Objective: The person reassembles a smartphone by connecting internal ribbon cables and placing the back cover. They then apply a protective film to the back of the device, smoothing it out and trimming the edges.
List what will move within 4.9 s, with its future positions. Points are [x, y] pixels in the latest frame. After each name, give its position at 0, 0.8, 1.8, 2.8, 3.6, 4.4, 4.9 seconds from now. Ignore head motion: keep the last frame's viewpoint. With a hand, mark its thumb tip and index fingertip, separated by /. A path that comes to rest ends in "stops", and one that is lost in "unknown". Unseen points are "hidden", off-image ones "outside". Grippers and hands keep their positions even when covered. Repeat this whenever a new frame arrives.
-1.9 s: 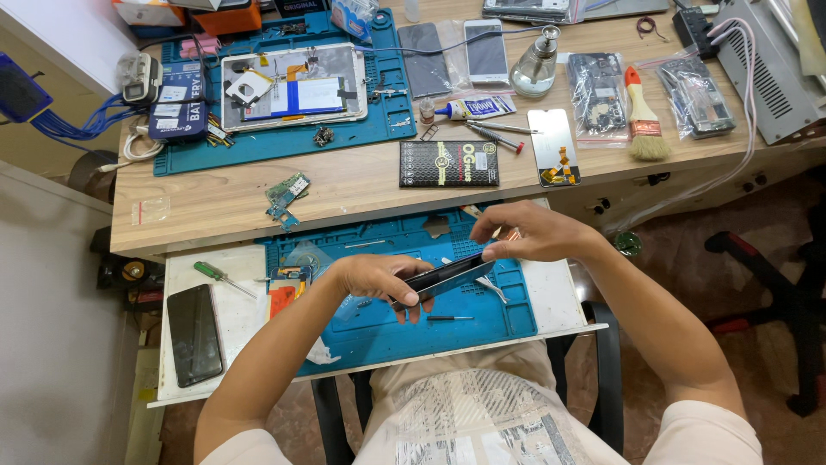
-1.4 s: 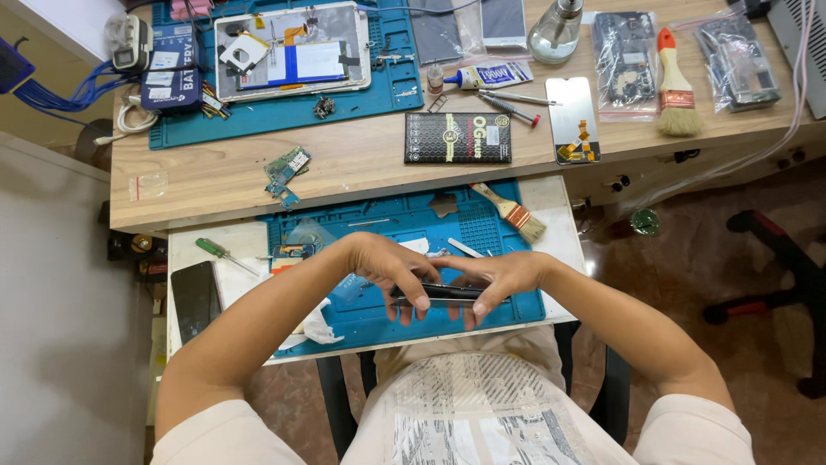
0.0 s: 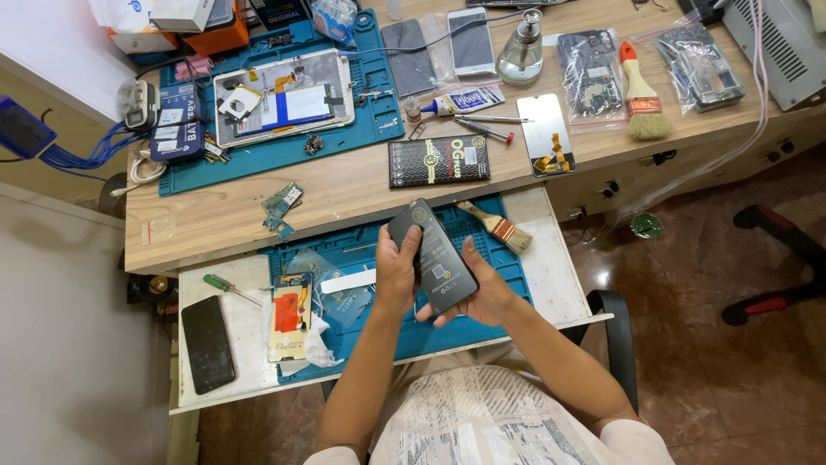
black smartphone with OG Plus printed film: [432, 254] [430, 153] [463, 125] [434, 135] [420, 120] [425, 123] [436, 116]
left hand: [416, 222]/[409, 225] [416, 127]/[429, 131] [447, 93]/[462, 99] [357, 123]/[399, 90] [397, 95]/[443, 101] [397, 91]/[439, 104] [415, 75]/[455, 95]
right hand: [470, 239]/[415, 268] [429, 214]/[449, 167] [453, 191]/[483, 138] [470, 163]/[488, 106] [456, 168]/[443, 137] [459, 169]/[445, 137] [463, 165]/[456, 131]

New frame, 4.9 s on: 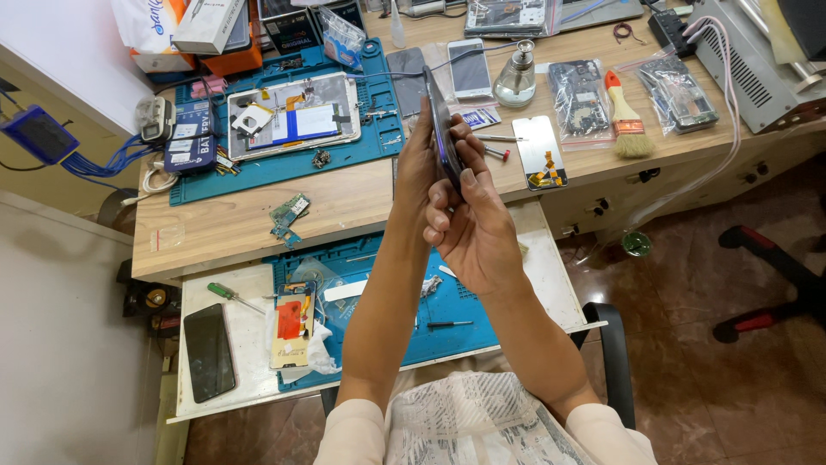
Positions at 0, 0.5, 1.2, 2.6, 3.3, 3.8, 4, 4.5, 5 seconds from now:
black smartphone with OG Plus printed film: [443, 133] [463, 131] [464, 254] [462, 260] [458, 261] [444, 242] stops
left hand: [423, 98]/[459, 116] [448, 95]/[477, 116] [399, 246]/[423, 239] [471, 293]/[470, 267] [470, 291]/[465, 261] [473, 273]/[438, 242] [472, 269]/[435, 238] stops
right hand: [468, 176]/[460, 147] [482, 170]/[476, 142] [489, 240]/[470, 220] [458, 256]/[459, 201] [462, 251]/[462, 208] [464, 227]/[462, 224] [465, 225]/[463, 227] [460, 213]/[460, 222] [462, 226]/[465, 226]

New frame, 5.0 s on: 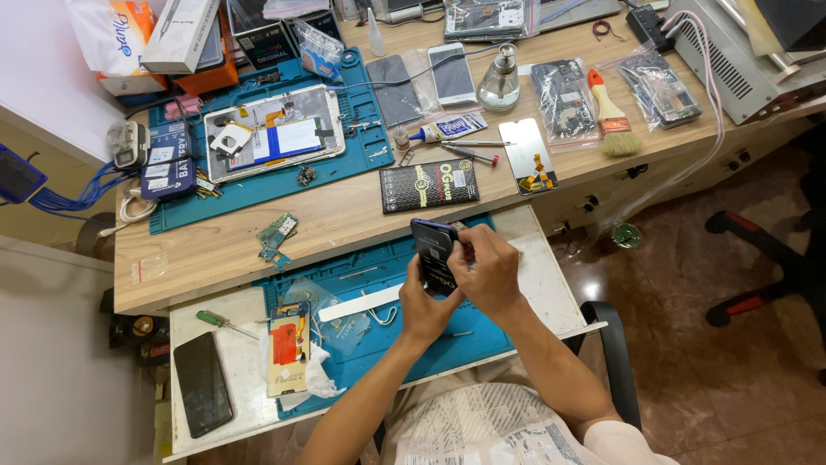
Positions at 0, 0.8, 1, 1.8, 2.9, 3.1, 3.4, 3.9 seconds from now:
black smartphone with OG Plus printed film: [436, 257] [435, 255] [437, 256] [446, 285] [411, 258] stops
left hand: [468, 283]/[425, 248] [465, 284]/[428, 251] [466, 284]/[430, 251] [432, 315]/[448, 284] [408, 246]/[406, 230] [408, 247]/[407, 230] [409, 247]/[401, 229] [414, 251]/[401, 229]
right hand: [456, 239]/[459, 238] [456, 243]/[457, 244] [459, 244]/[459, 248] [469, 278]/[454, 252] [444, 257]/[439, 245] [432, 246]/[427, 237] [437, 246]/[425, 242] [442, 253]/[430, 247]

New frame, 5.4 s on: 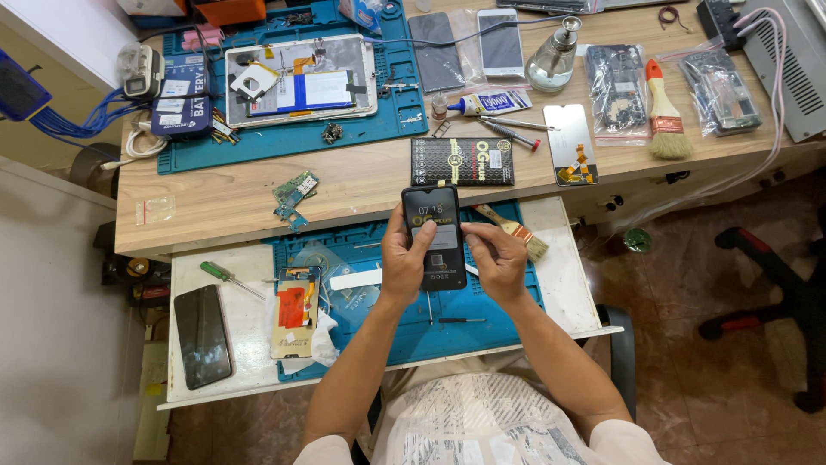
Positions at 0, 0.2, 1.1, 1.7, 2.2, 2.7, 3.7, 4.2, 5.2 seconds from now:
left hand: [430, 223]/[422, 195] [431, 223]/[421, 196] [419, 222]/[407, 192] [422, 221]/[411, 193] [437, 238]/[416, 193] [438, 229]/[429, 201] [424, 227]/[459, 217] [426, 227]/[460, 216] [440, 234]/[439, 208]
right hand: [475, 233]/[466, 225] [477, 232]/[466, 223] [459, 233]/[456, 213] [461, 233]/[456, 213] [460, 235]/[463, 202] [462, 243]/[453, 223] [464, 253]/[449, 243] [464, 249]/[450, 241] [455, 248]/[474, 234]

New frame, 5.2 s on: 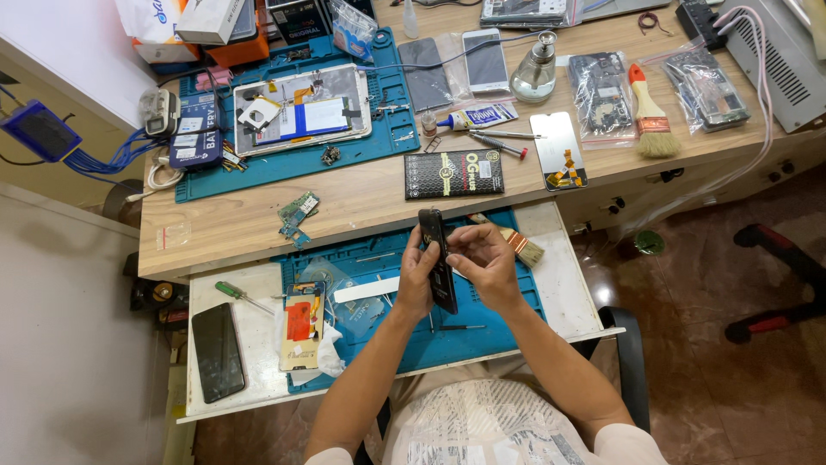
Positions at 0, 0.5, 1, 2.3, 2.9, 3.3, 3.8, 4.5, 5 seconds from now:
small thin metal blade: [448, 249] [451, 252] [454, 253] hidden [455, 250] [456, 249] [456, 248] [459, 241] [463, 241]
left hand: [435, 244]/[434, 219] [439, 246]/[434, 217] [441, 248]/[439, 219] [450, 252]/[441, 219] [439, 248]/[435, 221] stops
right hand: [448, 257]/[465, 242] [448, 261]/[468, 240] [450, 261]/[470, 237] [469, 247]/[470, 255] [454, 255]/[466, 239] [454, 253]/[470, 240] [456, 253]/[472, 242] [461, 245]/[470, 223] [467, 242]/[482, 236]

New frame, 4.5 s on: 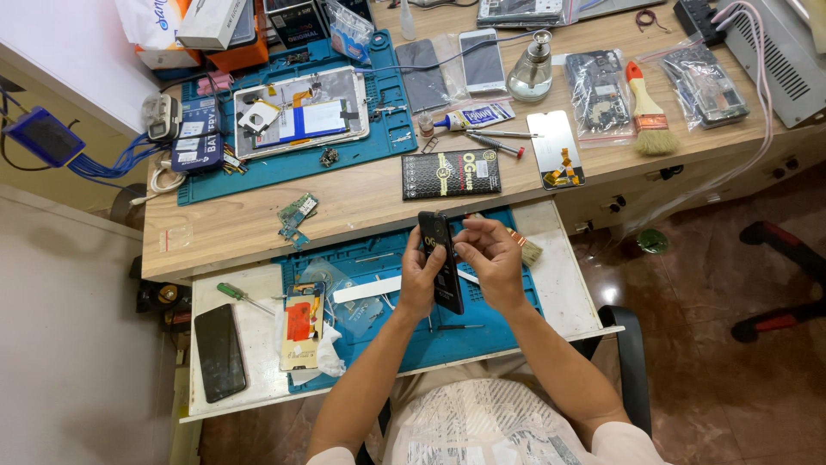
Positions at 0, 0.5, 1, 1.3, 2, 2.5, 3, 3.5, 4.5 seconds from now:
black smartphone with OG Plus printed film: [441, 261] [441, 260] [436, 256] [435, 257] [411, 246] [382, 240] [385, 241] [392, 245] [447, 276]
small thin metal blade: [456, 240] [460, 240] [461, 241] [454, 244] [458, 252] [474, 220] [552, 152] [552, 156] hidden
left hand: [441, 247]/[434, 219] [441, 246]/[430, 217] [441, 244]/[426, 216] [434, 241]/[429, 220] [404, 227]/[405, 218] [369, 224]/[376, 209] [370, 226]/[378, 208] [377, 227]/[385, 208] [462, 282]/[428, 220]
right hand: [457, 244]/[466, 222] [463, 241]/[478, 235] [464, 244]/[479, 230] [460, 248]/[474, 236] [462, 249]/[475, 224] [492, 225]/[500, 201] [555, 157]/[569, 120] [554, 163]/[573, 112] [449, 253]/[435, 237]

